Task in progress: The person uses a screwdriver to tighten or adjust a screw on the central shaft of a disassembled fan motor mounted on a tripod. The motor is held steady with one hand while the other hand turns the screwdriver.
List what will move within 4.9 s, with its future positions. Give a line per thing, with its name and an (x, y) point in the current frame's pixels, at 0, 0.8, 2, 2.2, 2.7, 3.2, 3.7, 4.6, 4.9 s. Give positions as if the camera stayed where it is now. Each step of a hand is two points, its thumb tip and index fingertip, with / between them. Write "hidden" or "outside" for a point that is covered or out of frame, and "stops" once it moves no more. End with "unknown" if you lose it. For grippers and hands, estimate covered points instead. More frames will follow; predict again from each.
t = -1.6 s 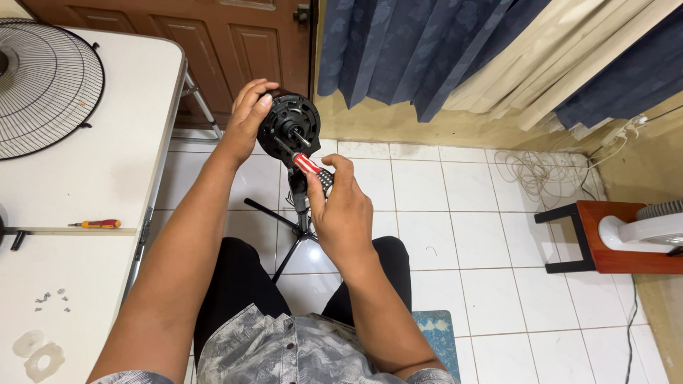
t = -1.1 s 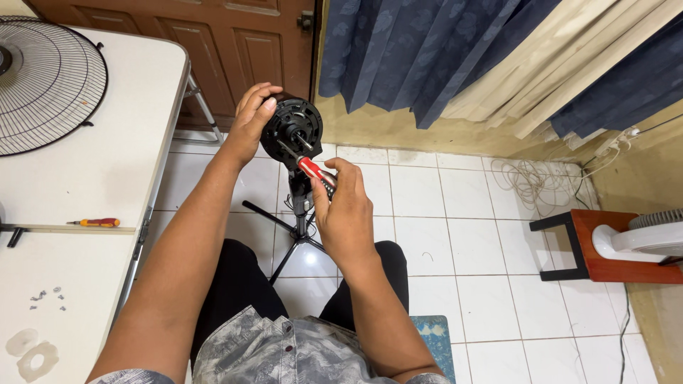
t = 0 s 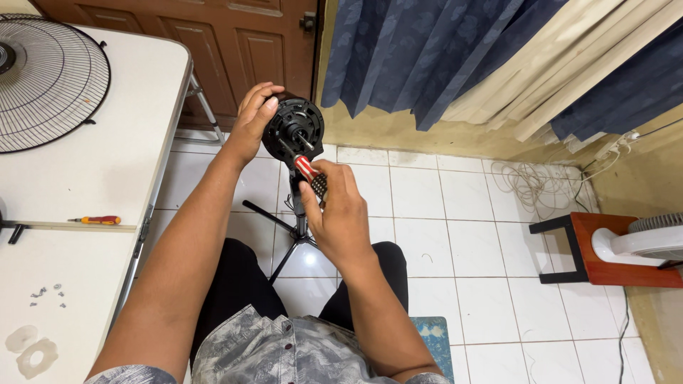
red, white and black handled screwdriver: (306, 170) (305, 169) (305, 176) (304, 176) (303, 179) (303, 180) (302, 182) stops
right hand: (303, 185)/(315, 165) (305, 183)/(311, 169) (304, 194)/(306, 186) (304, 195)/(306, 187) (302, 199)/(305, 193) (303, 202)/(305, 197) (302, 205)/(303, 199) (301, 210)/(302, 204) (299, 209)/(301, 207)

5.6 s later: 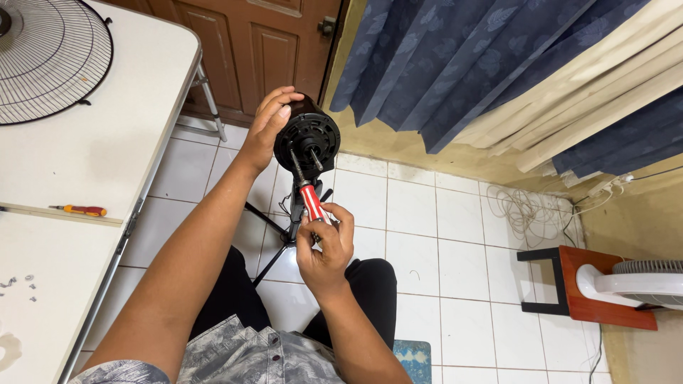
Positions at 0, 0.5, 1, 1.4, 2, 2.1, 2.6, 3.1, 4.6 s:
red, white and black handled screwdriver: (309, 197) (308, 198) (310, 196) (309, 196) (315, 195) (316, 195) (321, 188) (317, 182) (322, 188)
right hand: (303, 219)/(309, 224) (303, 222)/(309, 227) (307, 218)/(317, 217) (307, 217)/(311, 208) (311, 216)/(320, 209) (306, 212)/(323, 206) (309, 197)/(332, 187) (314, 202)/(323, 190) (318, 205)/(328, 184)

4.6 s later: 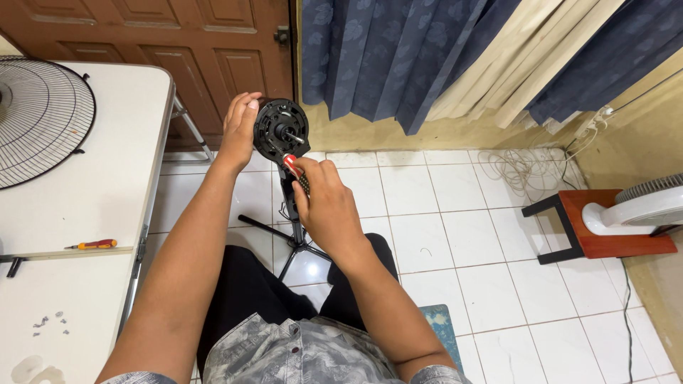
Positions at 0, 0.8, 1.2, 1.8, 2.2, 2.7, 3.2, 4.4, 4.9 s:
left hand: (251, 104)/(259, 98) (252, 104)/(259, 97) (250, 104)/(259, 96) (250, 105)/(258, 98) (252, 122)/(259, 102) stops
right hand: (294, 184)/(297, 162) (302, 168)/(310, 157) (304, 171)/(316, 158) (303, 170)/(314, 158) (299, 173)/(316, 159) (292, 184)/(303, 168) (301, 179)/(313, 161) stops

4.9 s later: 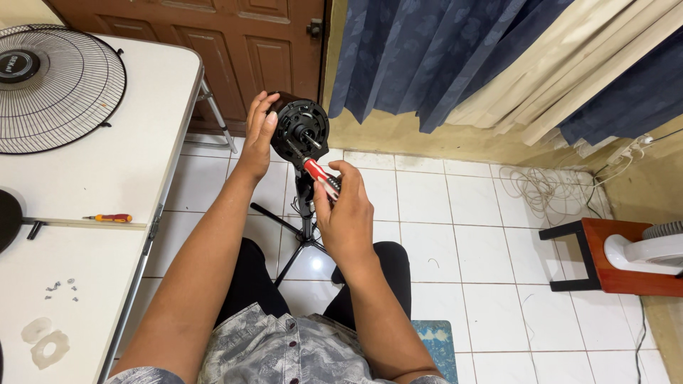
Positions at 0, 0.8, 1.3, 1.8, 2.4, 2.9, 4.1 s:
right hand: (317, 183)/(334, 162) (316, 183)/(334, 164) (314, 185)/(325, 171) (313, 187)/(323, 172) (310, 192)/(316, 179) (310, 191)/(317, 180) (307, 196)/(314, 187)

